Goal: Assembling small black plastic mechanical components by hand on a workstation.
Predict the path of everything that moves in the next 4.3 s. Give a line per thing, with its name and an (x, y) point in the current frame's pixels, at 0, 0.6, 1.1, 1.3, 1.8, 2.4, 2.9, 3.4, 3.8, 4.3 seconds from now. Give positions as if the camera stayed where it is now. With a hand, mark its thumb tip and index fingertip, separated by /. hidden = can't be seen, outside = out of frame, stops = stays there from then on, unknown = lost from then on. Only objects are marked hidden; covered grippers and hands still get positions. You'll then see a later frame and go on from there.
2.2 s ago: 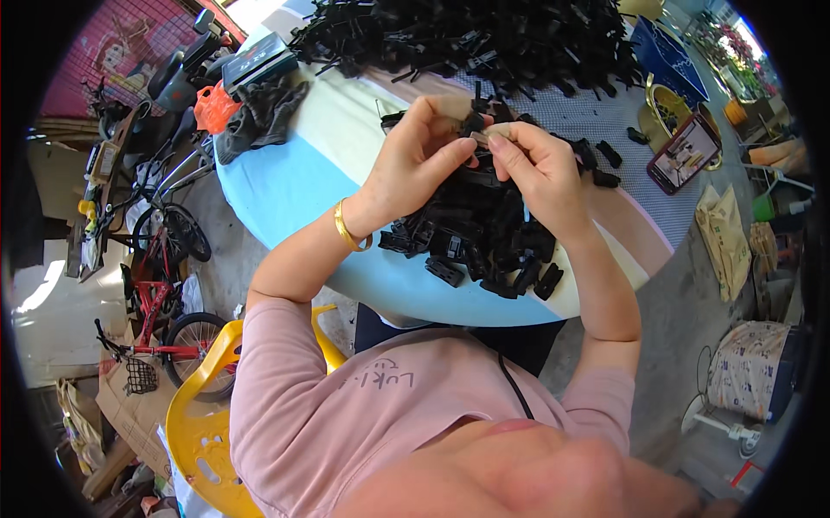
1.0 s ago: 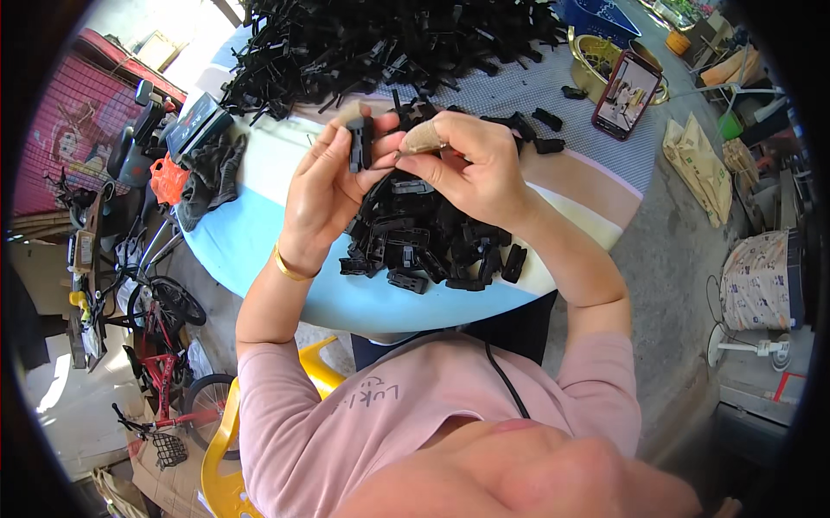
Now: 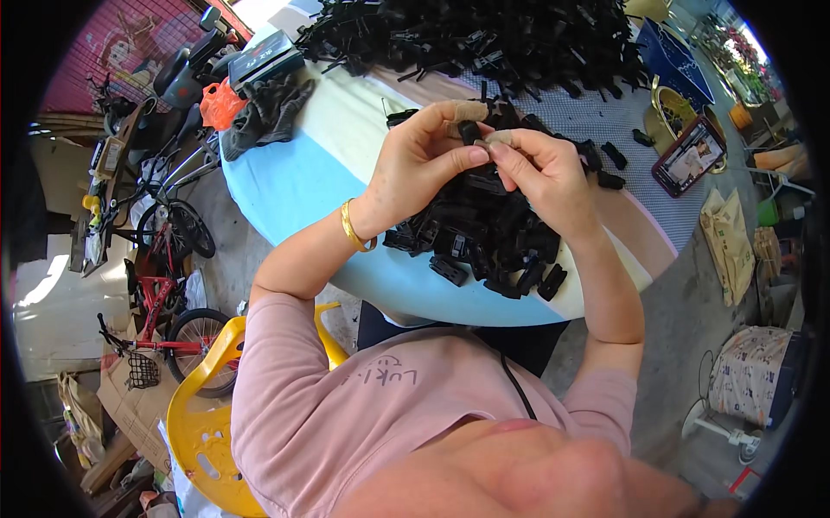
metal nail clipper with blue handle: (490, 148) (494, 128) (525, 115) (506, 128) (496, 159) (494, 145) (488, 144) (484, 148) (506, 155) (505, 149)
black plastic component: (401, 118) (407, 116) (413, 114) (413, 95) (485, 132) (486, 132) (470, 135) (482, 136) (444, 117) (489, 144)
left hand: (481, 154)/(483, 113) (477, 148)/(469, 99) (413, 114)/(418, 92) (416, 108)/(418, 81) (473, 142)/(485, 111) (478, 153)/(480, 118) (480, 153)/(477, 123) (469, 154)/(469, 136) (419, 96)/(455, 77) (483, 174)/(493, 124)
right hand: (496, 149)/(480, 147) (501, 132)/(489, 130) (529, 116)/(521, 111) (492, 138)/(498, 120) (476, 172)/(493, 154) (502, 143)/(494, 142) (497, 144)/(489, 148) (485, 151)/(481, 163) (482, 162)/(499, 143) (484, 154)/(500, 147)

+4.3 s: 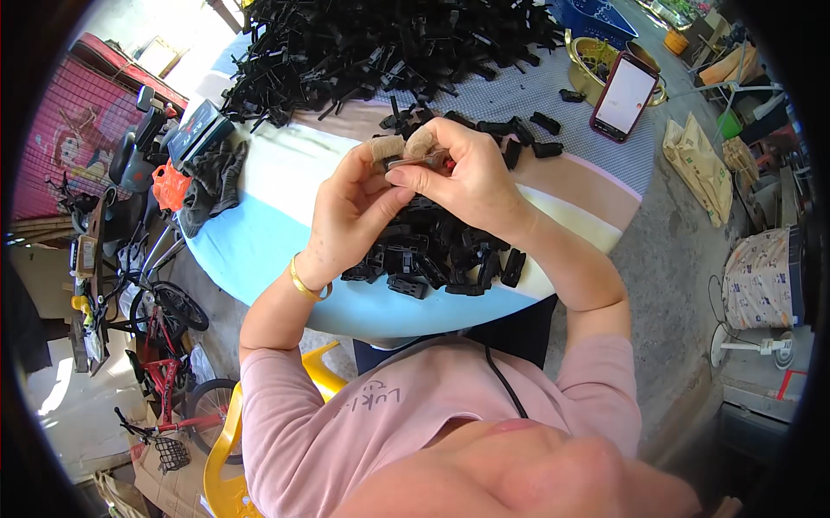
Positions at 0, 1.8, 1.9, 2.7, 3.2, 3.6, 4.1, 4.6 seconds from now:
metal nail clipper with blue handle: (415, 159) (565, 306) (557, 281) (432, 115) (429, 144) (451, 157) (452, 167) (455, 174)
left hand: (402, 190)/(398, 140) (406, 127)/(400, 105) (408, 132)/(403, 119) (409, 134)/(409, 122) (418, 157)/(406, 81) (428, 150)/(414, 84) (419, 140)/(405, 98) (410, 135)/(400, 117)
right hand: (396, 172)/(410, 159) (611, 403)/(620, 397) (583, 377)/(592, 360) (423, 126)/(422, 110) (427, 146)/(423, 139) (428, 134)/(422, 128) (428, 122)/(423, 129) (420, 131)/(414, 140)

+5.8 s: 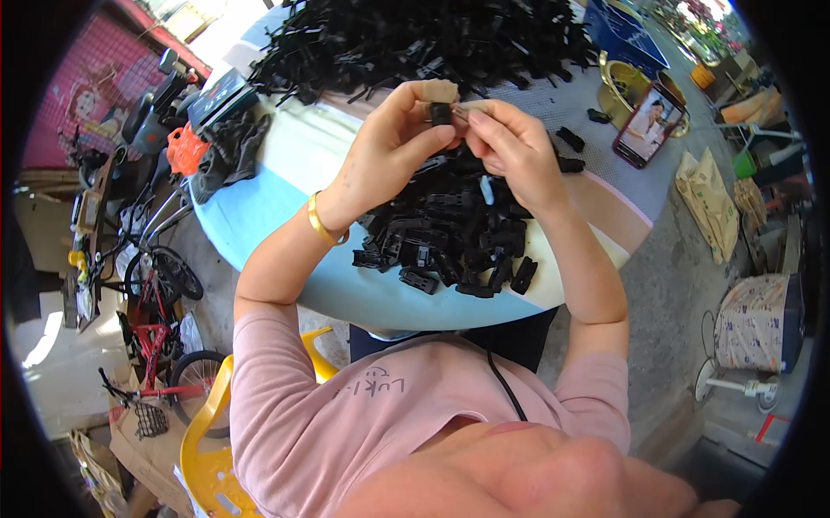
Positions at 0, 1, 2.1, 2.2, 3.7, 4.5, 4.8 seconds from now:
metal nail clipper with blue handle: (475, 140) (524, 123) (492, 114) (488, 114) (472, 128) (488, 143) (480, 154)
black plastic component: hidden hidden (457, 104) (458, 106) (445, 141) (445, 113) (444, 120)
left hand: (452, 134)/(454, 96) (443, 142)/(456, 100) (463, 121)/(461, 78) (469, 126)/(465, 78) (453, 156)/(453, 81) (450, 127)/(441, 118) (452, 138)/(450, 107)
right hand: (468, 119)/(454, 121) (517, 83)/(502, 76) (461, 124)/(467, 116) (461, 122)/(468, 115) (452, 143)/(454, 124) (485, 113)/(473, 110) (468, 126)/(464, 132)

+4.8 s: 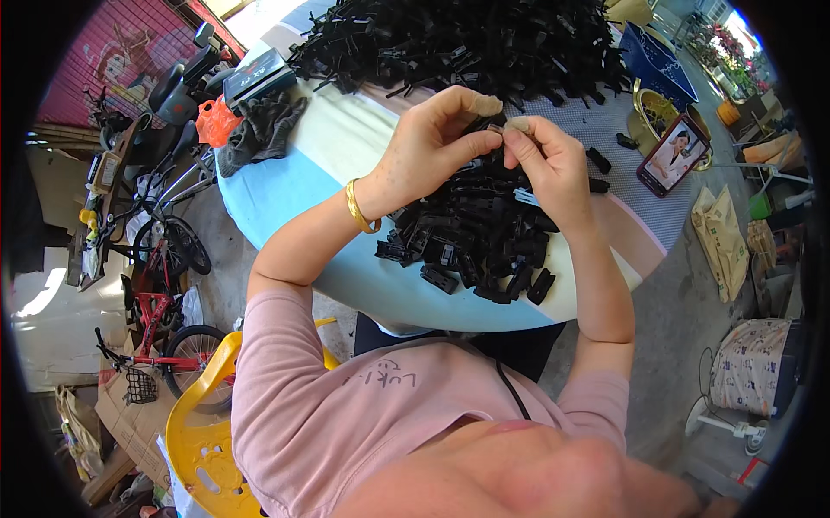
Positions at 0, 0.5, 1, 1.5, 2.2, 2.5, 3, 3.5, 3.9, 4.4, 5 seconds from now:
metal nail clipper with blue handle: (516, 162) (517, 193) (518, 86) (493, 85) (552, 90) (506, 143) (525, 161) (523, 187) (527, 197) (536, 139) (536, 154)
black plastic component: hidden hidden hidden hidden hidden (470, 81) (478, 108) (491, 135) (488, 139) (509, 165) (504, 151)
left hand: (492, 143)/(493, 113) (495, 150)/(491, 129) (498, 206)/(506, 194) (498, 217)/(516, 210) (502, 148)/(490, 116) (469, 111)/(474, 44) (494, 133)/(495, 95) (499, 155)/(505, 126) (504, 156)/(504, 123) (491, 208)/(513, 114) (505, 161)/(502, 153)
right hand: (509, 134)/(503, 139) (504, 141)/(492, 145) (509, 93)/(517, 77) (490, 90)/(496, 85) (536, 81)/(529, 87) (510, 102)/(498, 102) (521, 125)/(504, 121) (511, 149)/(498, 147) (513, 149)/(500, 153) (519, 151)/(518, 132) (526, 150)/(523, 128)

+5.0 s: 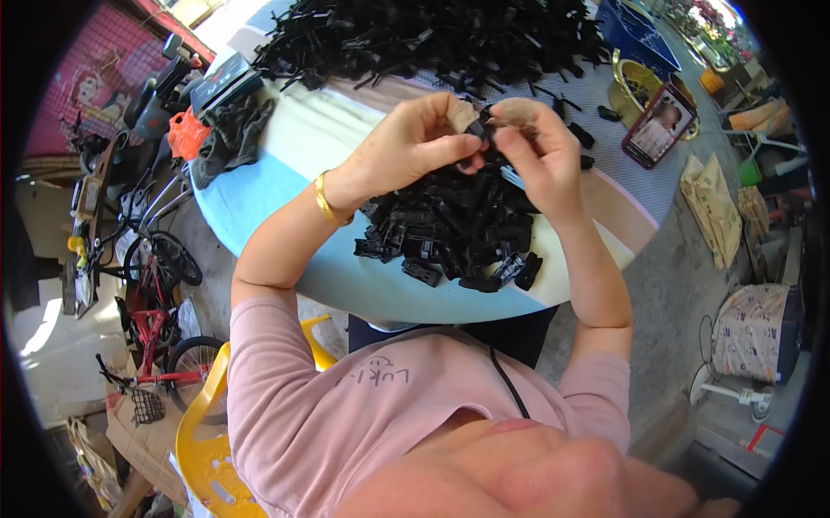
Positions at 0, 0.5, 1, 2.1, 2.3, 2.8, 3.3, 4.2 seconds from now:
metal nail clipper with blue handle: (511, 135) (501, 159) (495, 148) hidden hidden (524, 114) (484, 128) (493, 140)
black plastic component: hidden hidden hidden (512, 77) (461, 132) (455, 104) (465, 113) (464, 153)
left hand: (478, 145)/(475, 137) (475, 140)/(475, 107) (476, 145)/(471, 123) (439, 81)/(449, 65) (457, 121)/(483, 125) (460, 120)/(469, 84) (478, 134)/(477, 98) (468, 165)/(477, 95)
right hand: (500, 132)/(495, 109) (498, 132)/(492, 133) (492, 137)/(487, 139) (521, 100)/(530, 98) (479, 152)/(492, 153) (501, 112)/(504, 101) (494, 129)/(478, 129) (473, 157)/(477, 136)

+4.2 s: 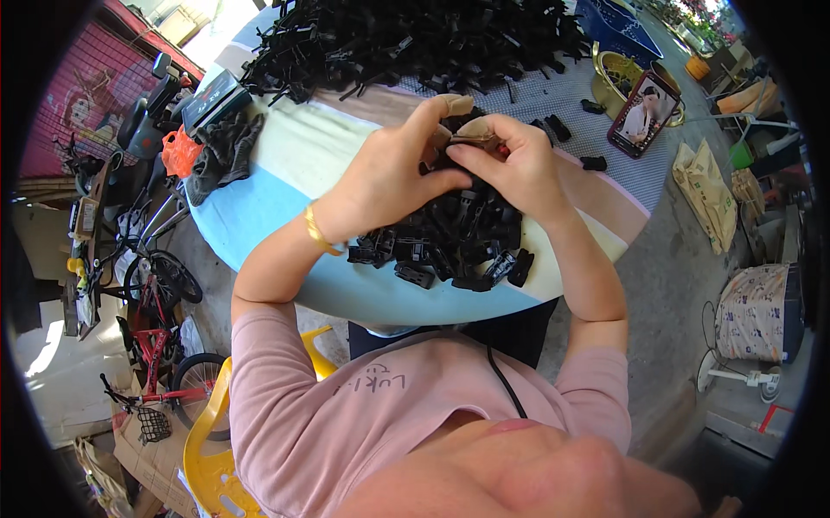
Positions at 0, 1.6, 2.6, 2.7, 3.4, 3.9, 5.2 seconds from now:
metal nail clipper with blue handle: (473, 140) (492, 172) (472, 116) (470, 116) (463, 136) (456, 114) (467, 142)
black plastic component: (445, 155) (448, 130) hidden hidden hidden hidden hidden
black plastic component: hidden hidden (444, 101) (442, 108) (427, 100) (428, 109) (440, 112)
left hand: (450, 167)/(454, 97) (459, 143)/(453, 112) (451, 149)/(448, 73) (452, 143)/(445, 77) (448, 122)/(440, 89) (445, 124)/(439, 83) (443, 134)/(440, 99)
right hand: (455, 158)/(457, 137) (477, 127)/(470, 128) (438, 127)/(439, 118) (439, 128)/(438, 117) (454, 112)/(440, 117) (453, 114)/(443, 121) (459, 117)/(457, 124)

